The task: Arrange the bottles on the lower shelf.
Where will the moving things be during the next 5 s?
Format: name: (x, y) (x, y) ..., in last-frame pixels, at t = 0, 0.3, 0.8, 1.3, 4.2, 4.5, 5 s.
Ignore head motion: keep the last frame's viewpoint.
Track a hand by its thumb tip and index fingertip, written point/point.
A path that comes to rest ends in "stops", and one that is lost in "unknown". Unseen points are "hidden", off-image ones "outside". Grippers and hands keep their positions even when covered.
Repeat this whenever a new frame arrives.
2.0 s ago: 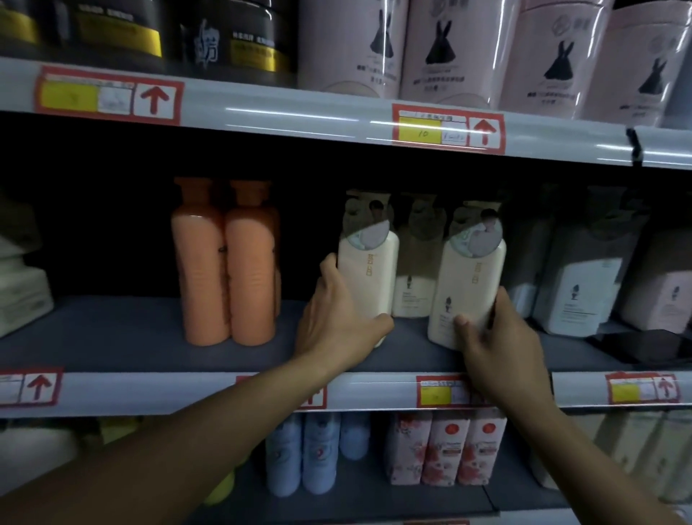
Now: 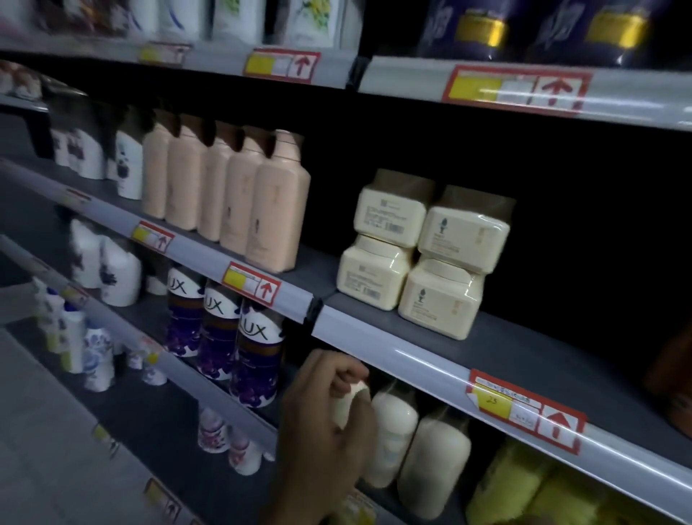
square cream jar: (391, 211) (391, 211) (392, 201) (393, 192) (397, 214) stops

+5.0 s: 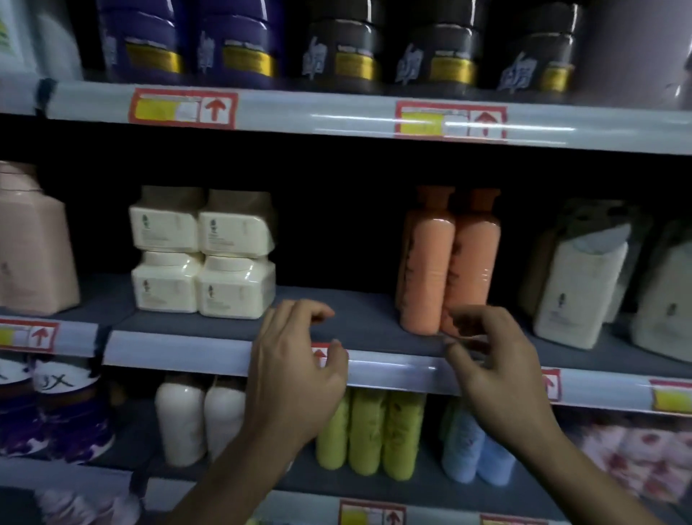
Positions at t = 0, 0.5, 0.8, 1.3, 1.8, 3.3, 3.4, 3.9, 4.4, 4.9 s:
cream pump bottle with round tag: (581, 281) (581, 281) (581, 281) (581, 281) (581, 281) (581, 281) (583, 280) (595, 273) (583, 271) (588, 270)
cream pump bottle with round tag: (668, 298) (668, 298) (668, 298) (668, 298) (668, 298) (668, 298) (673, 294) (689, 282) (659, 279) (657, 277)
left hand: (332, 342)/(330, 318) (442, 306)/(412, 258) (439, 303)/(411, 261) (451, 301)/(411, 275) (438, 304)/(408, 269) unknown
right hand: (448, 341)/(449, 316) (450, 317)/(494, 278) (437, 314)/(483, 279) (451, 310)/(477, 281) (452, 312)/(480, 279) unknown

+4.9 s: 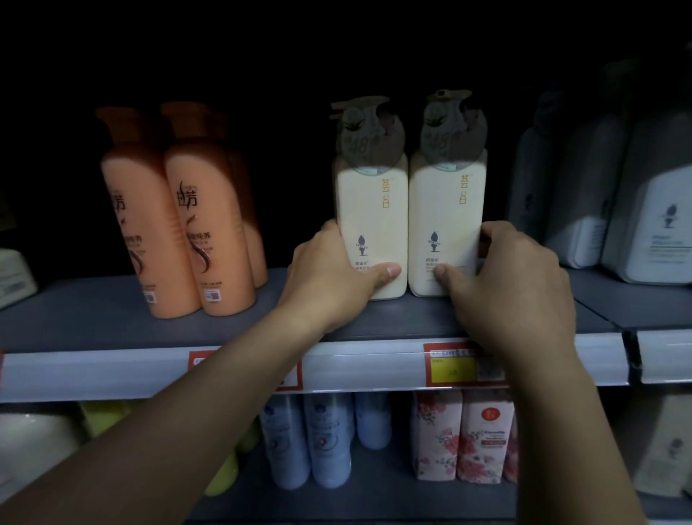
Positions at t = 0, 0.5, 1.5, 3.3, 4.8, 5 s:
cream pump bottle with round tag: (372, 208) (371, 209) (378, 237) stops
cream pump bottle with round tag: (447, 203) (447, 205) (453, 230) stops
pink floral bottle: (437, 436) (437, 436) (437, 436) (430, 416) (426, 416) (424, 411)
pink floral bottle: (511, 455) (511, 455) (511, 455) (482, 479) (529, 432) (527, 433)
left hand: (397, 267)/(359, 233) (388, 268)/(355, 235) (373, 440)/(370, 450) (430, 435)/(397, 414) (444, 454)/(399, 422) (457, 450)/(394, 417)
right hand: (440, 263)/(471, 240) (472, 251)/(473, 241) (567, 354)/(545, 357) (463, 371)/(468, 362) (521, 422)/(534, 396) (522, 421)/(532, 394)

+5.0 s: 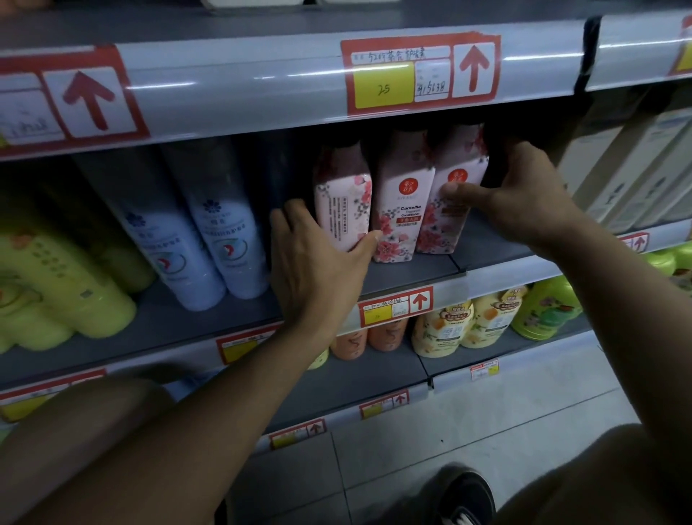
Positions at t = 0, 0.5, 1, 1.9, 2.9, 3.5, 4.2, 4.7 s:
pink floral bottle: (344, 200) (348, 199) (347, 199) (355, 194) (370, 202) stops
light blue bottle: (222, 220) (222, 220) (222, 220) (222, 220) (222, 220) (222, 220) (229, 221) (236, 221)
left hand: (381, 230)/(311, 213) (377, 232)/(314, 215) (371, 240)/(321, 224) (377, 225)/(332, 213) (326, 257)/(311, 237) (181, 270)/(151, 259) (199, 270)/(154, 241) (198, 269)/(149, 241)
right hand: (444, 190)/(454, 164) (448, 189)/(458, 158) (446, 197)/(456, 164) (420, 211)/(458, 171) (440, 194)/(487, 153) (323, 216)/(336, 198) (214, 273)/(254, 228) (227, 270)/(251, 229)

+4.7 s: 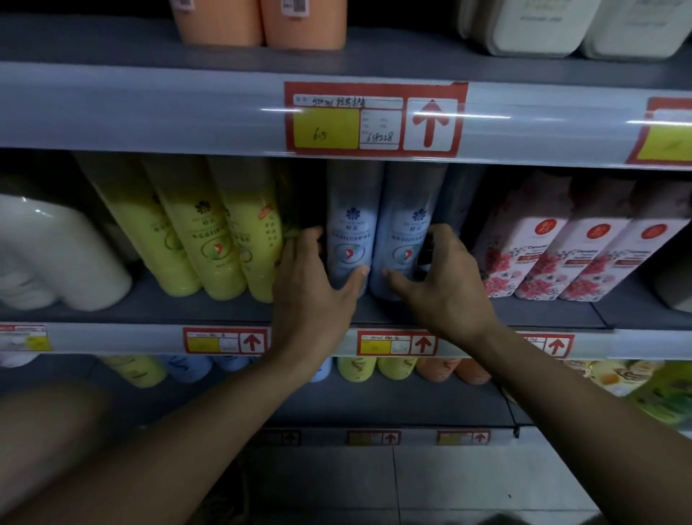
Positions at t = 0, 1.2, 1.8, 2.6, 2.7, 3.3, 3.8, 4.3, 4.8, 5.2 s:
light blue bottle: (458, 200) hidden hidden (453, 208) (454, 207) (456, 228) (455, 231) (454, 232) (454, 231) (449, 237)
left hand: (366, 265)/(331, 231) (213, 291)/(210, 293) (170, 309)/(160, 315) (374, 281)/(339, 236) (376, 264)/(325, 215) (363, 249)/(325, 223) (358, 251)/(326, 225) (357, 251)/(325, 223) (346, 265)/(321, 215) (265, 275)/(256, 266)
right hand: (386, 271)/(413, 239) (266, 299)/(281, 267) (257, 287)/(268, 264) (434, 233)/(455, 237) (435, 233)/(455, 239) (443, 262)/(467, 240) (439, 265)/(467, 238) (430, 268)/(465, 244) (430, 275)/(470, 244) (342, 285)/(356, 264)

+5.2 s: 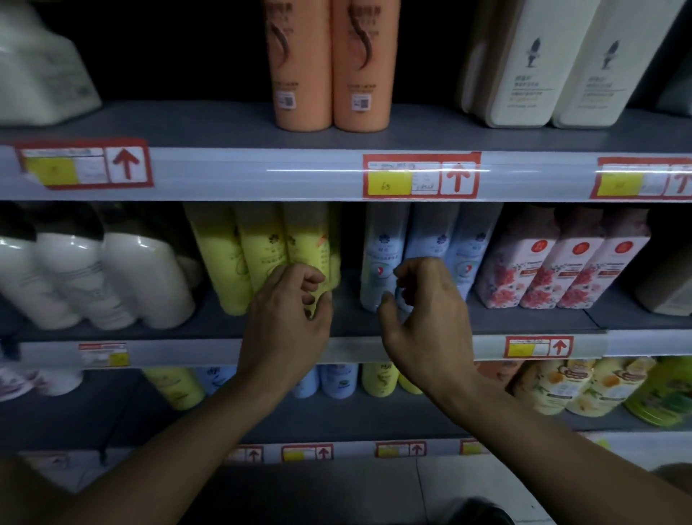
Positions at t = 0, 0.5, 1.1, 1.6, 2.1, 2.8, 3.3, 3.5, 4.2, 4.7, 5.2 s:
yellow bottle: (308, 244) (308, 244) (312, 248) (320, 251) (321, 250) (318, 253) (312, 254) stops
glossy white pump bottle: (148, 271) (148, 271) (148, 271) (148, 271) (148, 271) (148, 271) (148, 271) (148, 271) (163, 268) (170, 266) (172, 266)
left hand: (327, 290)/(320, 283) (248, 279)/(224, 271) (295, 276)/(247, 264) (272, 279)/(247, 269) (293, 276)/(247, 275) (265, 286)/(249, 275) (184, 290)/(155, 275) (136, 282)/(100, 259) (143, 231)/(92, 243) (133, 233)/(111, 246) (149, 231)/(107, 257)
right hand: (390, 295)/(401, 278) (298, 297)/(329, 268) (293, 280)/(334, 264) (304, 288)/(335, 259) (304, 286)/(336, 260) (300, 291)/(346, 256) (235, 315)/(239, 282) (206, 324)/(227, 274) (218, 297)/(246, 284) (211, 297)/(251, 261) (208, 297)/(245, 268)

